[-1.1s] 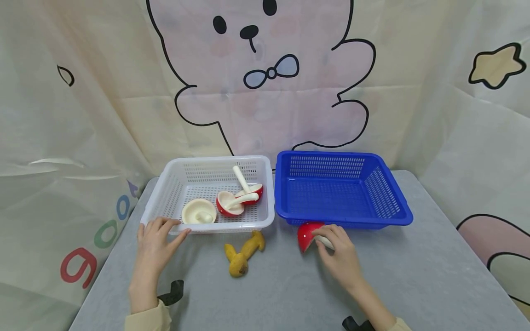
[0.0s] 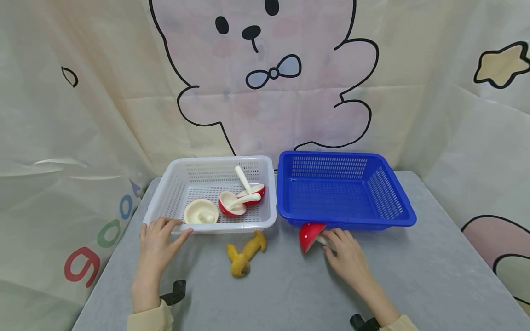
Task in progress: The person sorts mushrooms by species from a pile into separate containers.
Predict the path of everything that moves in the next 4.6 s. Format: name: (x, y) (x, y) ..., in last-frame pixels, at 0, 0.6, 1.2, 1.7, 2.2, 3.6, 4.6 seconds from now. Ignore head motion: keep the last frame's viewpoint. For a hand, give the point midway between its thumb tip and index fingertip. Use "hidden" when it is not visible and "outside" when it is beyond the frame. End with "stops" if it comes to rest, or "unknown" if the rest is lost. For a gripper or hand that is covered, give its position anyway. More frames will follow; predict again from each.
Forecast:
red-capped toy mushroom with white stem: (316, 237) (315, 237) (313, 238) (306, 238) (299, 234) (253, 188) (219, 174)
right hand: (328, 242) (328, 242) (326, 244) (319, 245) (313, 241) (266, 192) (230, 175)

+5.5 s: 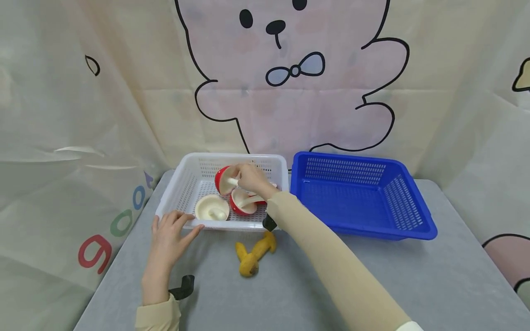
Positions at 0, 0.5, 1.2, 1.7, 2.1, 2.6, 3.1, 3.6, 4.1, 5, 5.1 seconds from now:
left hand: (200, 226) (200, 226) (199, 225) (202, 227) (213, 231) (235, 240) (261, 251) (272, 250) stops
right hand: (241, 179) (243, 178) (261, 176) (288, 185) (307, 195) (329, 207) (353, 223) (363, 230) (381, 231) (399, 233) (399, 233)

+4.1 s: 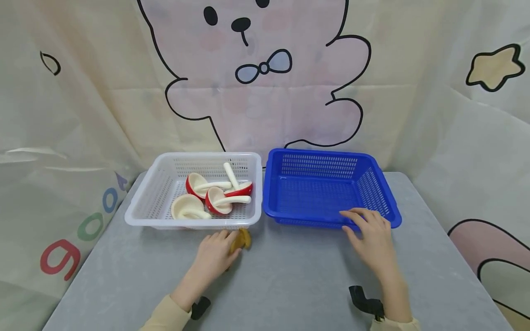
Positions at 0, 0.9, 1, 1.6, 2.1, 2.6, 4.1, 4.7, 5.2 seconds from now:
yellow toy mushroom: (241, 239) (242, 239) (243, 239) (252, 240) (271, 238) (292, 232) (310, 191) (307, 195) (291, 208)
left hand: (243, 244) (244, 245) (243, 246) (252, 244) (272, 242) (290, 236) (311, 194) (312, 195) (308, 198)
right hand: (347, 222) (364, 224) stops

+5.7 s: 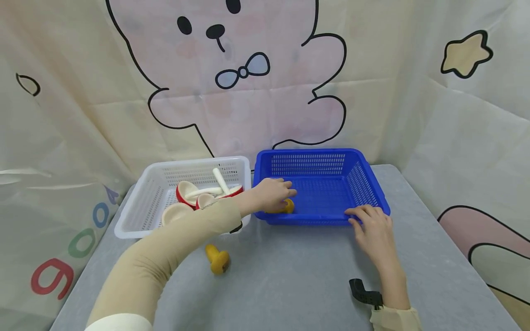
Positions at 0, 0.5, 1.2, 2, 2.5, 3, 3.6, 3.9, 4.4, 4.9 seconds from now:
yellow toy mushroom with dark spot: (218, 259) (218, 259) (218, 259) (218, 259) (218, 259) (214, 260) (216, 259) (219, 260) (231, 260) (245, 251)
left hand: (297, 201) (296, 206) (274, 217) (241, 242) (226, 255) (220, 258) (223, 258) (226, 259) (240, 259) (255, 250)

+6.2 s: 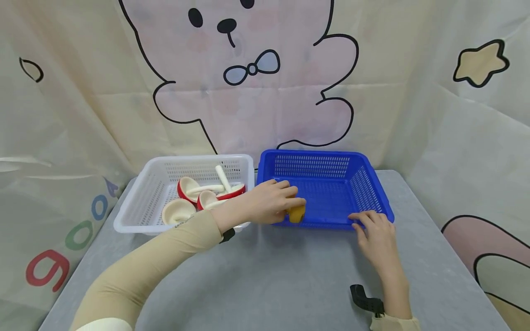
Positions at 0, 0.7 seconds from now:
yellow toy mushroom with dark spot: (296, 211) (299, 192)
left hand: (300, 209) (302, 191)

